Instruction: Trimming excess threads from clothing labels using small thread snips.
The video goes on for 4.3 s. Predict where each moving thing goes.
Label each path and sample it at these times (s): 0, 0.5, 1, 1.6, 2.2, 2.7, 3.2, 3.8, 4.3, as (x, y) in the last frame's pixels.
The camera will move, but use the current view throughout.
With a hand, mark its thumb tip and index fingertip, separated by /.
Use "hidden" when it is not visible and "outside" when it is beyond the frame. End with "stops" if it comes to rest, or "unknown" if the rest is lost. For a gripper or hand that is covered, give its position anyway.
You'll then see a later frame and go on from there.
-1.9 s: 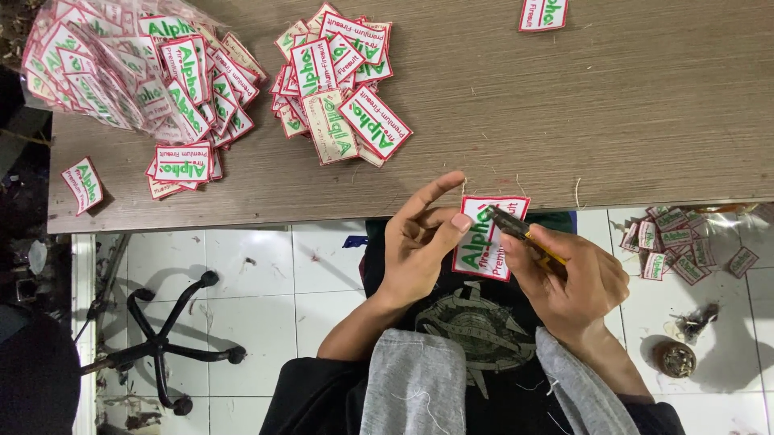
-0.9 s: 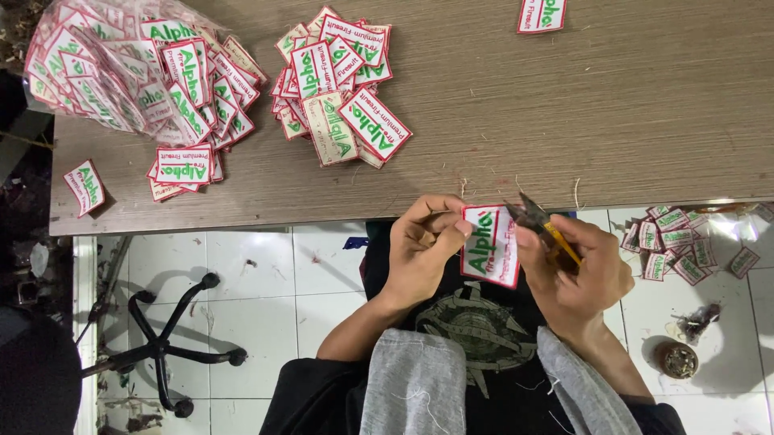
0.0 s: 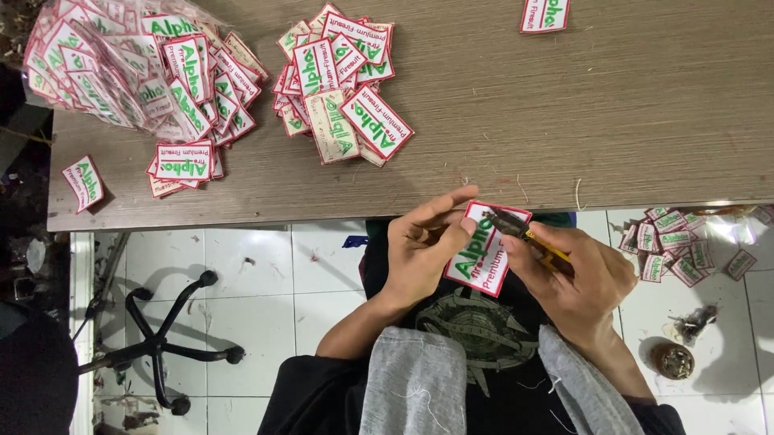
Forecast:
red-bordered white Alpha clothing label: (486, 248) (486, 242) (491, 237) (487, 232) (486, 234) (482, 233) (482, 225) (487, 227) (493, 245)
yellow-handled thread snips: (530, 238) (566, 236) (536, 237) (536, 246) (522, 232) (515, 231) (520, 231) (520, 228) (561, 228)
left hand: (471, 223)/(470, 203) (465, 216)/(467, 192) (476, 232)/(450, 225) (471, 215)/(446, 205) (475, 221)/(439, 193) (470, 221)/(432, 195) (460, 210)/(436, 190) (462, 215)/(438, 198) (474, 226)/(449, 201)
right hand: (508, 243)/(539, 229) (554, 247)/(578, 230) (515, 244)/(544, 229) (509, 253)/(551, 239) (504, 236)/(535, 223) (504, 232)/(526, 226) (497, 238)/(533, 224) (498, 233)/(534, 224) (523, 218)/(548, 185)

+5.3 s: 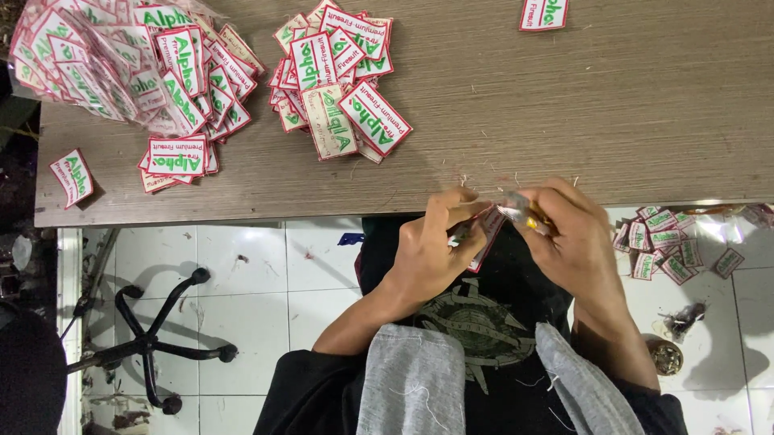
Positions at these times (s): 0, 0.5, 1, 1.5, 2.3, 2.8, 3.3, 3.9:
red-bordered white Alpha clothing label: (484, 238) (475, 230) (479, 226) (487, 230) (485, 223) (483, 228) (486, 239) (492, 254)
yellow-handled thread snips: (528, 217) (642, 175) (515, 220) (521, 227) (520, 218) (514, 222) (500, 231) (508, 251)
left hand: (474, 220)/(471, 197) (466, 209)/(447, 175) (465, 202)/(440, 162) (466, 209)/(441, 174) (466, 207)/(440, 180) (466, 209)/(438, 187) (472, 217)/(461, 173) (482, 228)/(469, 174)
right hand: (508, 207)/(512, 206) (630, 163)/(599, 175) (492, 221)/(515, 208) (500, 229)/(523, 215) (500, 223)/(528, 208) (503, 225)/(521, 219) (487, 217)/(495, 202) (507, 217)/(502, 215)

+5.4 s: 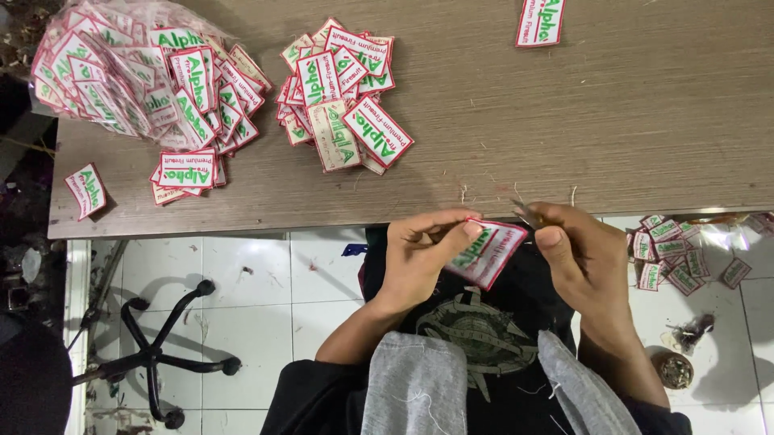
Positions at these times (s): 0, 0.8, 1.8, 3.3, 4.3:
red-bordered white Alpha clothing label: (487, 251) (489, 263) (476, 230) (525, 187) (523, 206)
yellow-handled thread snips: (535, 221) (539, 215) (529, 232) (574, 212) (550, 233)
left hand: (476, 230)/(478, 218) (484, 232)/(488, 227) (460, 203)/(464, 186) (459, 210)/(467, 219) (475, 219)/(486, 222)
right hand: (544, 231)/(530, 214) (548, 213)/(540, 230) (494, 227)/(504, 246) (522, 195)/(528, 210) (531, 240)/(561, 228)

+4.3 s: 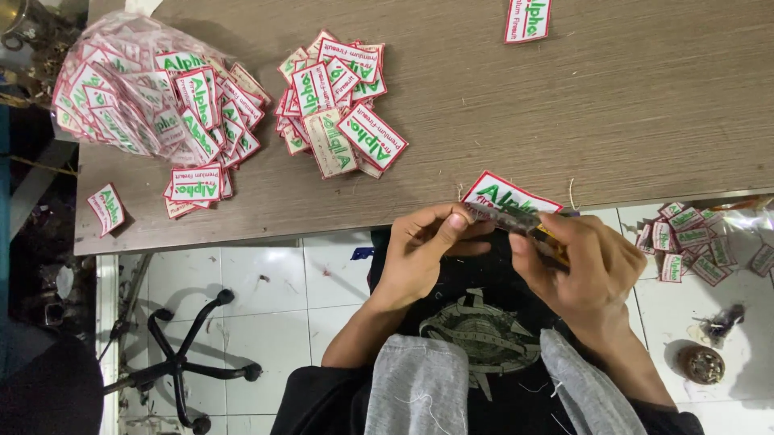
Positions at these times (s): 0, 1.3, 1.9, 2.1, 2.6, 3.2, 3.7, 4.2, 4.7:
red-bordered white Alpha clothing label: (508, 203) (471, 233) (462, 254) (470, 258) (472, 223) (455, 229) (459, 238) (459, 239) (463, 246)
yellow-handled thread snips: (535, 228) (536, 214) (516, 221) (544, 219) (561, 214) (533, 222) (528, 217) (526, 229) (528, 236)
left hand: (460, 218)/(473, 220) (463, 214)/(434, 245) (461, 231)/(446, 252) (468, 236)/(465, 251) (413, 208)/(479, 193) (453, 215)/(466, 202) (461, 221)/(473, 209) (463, 220)/(468, 222) (459, 227)/(472, 226)
right hand: (516, 236)/(546, 222) (525, 227)/(538, 203) (503, 230)/(528, 218) (495, 244)/(524, 206) (511, 196)/(514, 214) (503, 212)/(535, 206) (502, 221)/(538, 208) (501, 239)/(532, 223) (504, 238)/(534, 230)

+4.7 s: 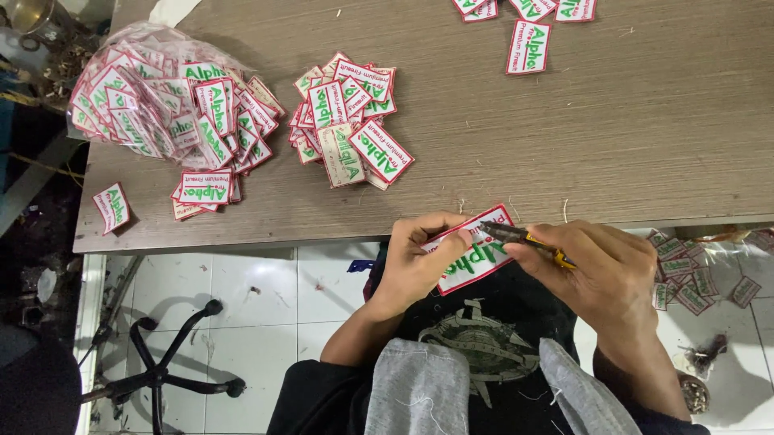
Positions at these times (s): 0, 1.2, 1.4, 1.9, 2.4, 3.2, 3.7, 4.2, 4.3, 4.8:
red-bordered white Alpha clothing label: (472, 250) (491, 247) (480, 240) (482, 235) (459, 208) (316, 270) (265, 292) (436, 159) (455, 164) (449, 190)
yellow-handled thread snips: (532, 243) (553, 259) (545, 244) (603, 217) (710, 245) (634, 231) (652, 252) (562, 176) (526, 180) (515, 179)
left hand: (469, 233)/(481, 232) (470, 221)/(483, 193) (497, 268)/(491, 214) (502, 238)/(492, 248) (479, 208)/(477, 213) (293, 253)/(293, 246) (254, 295)/(266, 287) (434, 162)/(434, 160) (460, 166)/(456, 165) (454, 191)/(449, 195)
right hand: (511, 244)/(538, 237) (521, 246)/(530, 253) (513, 242)/(516, 251) (544, 209)/(548, 212) (721, 217)/(704, 237) (682, 200)/(656, 191) (703, 216)/(680, 217) (539, 178)/(541, 165) (492, 185)/(497, 174) (480, 176)/(483, 179)

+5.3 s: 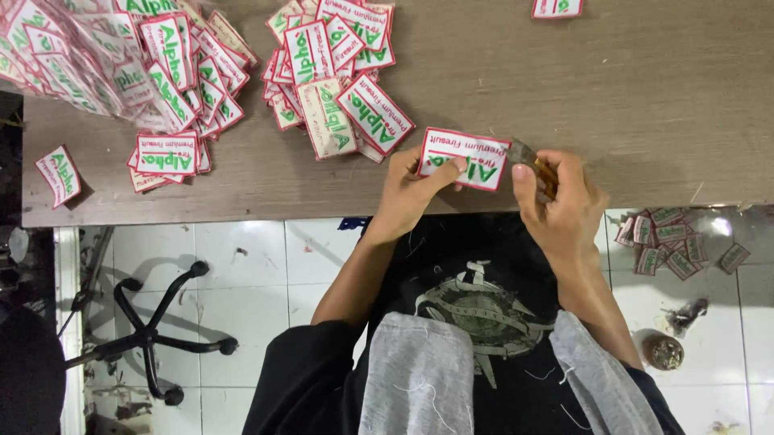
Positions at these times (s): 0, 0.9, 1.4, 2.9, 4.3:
red-bordered white Alpha clothing label: (463, 160) (471, 176) (469, 179) (475, 163) (473, 134)
yellow-handled thread snips: (538, 170) hidden hidden (540, 168) (512, 167)
left hand: (466, 163)/(463, 167) (475, 176)/(469, 173) (472, 180)/(468, 172) (465, 158)/(469, 166) (469, 155)/(470, 161)
right hand: (523, 164)/(541, 158) (517, 161)/(503, 182) (500, 164)/(497, 188) (504, 164)/(514, 178) (496, 166)/(520, 152)

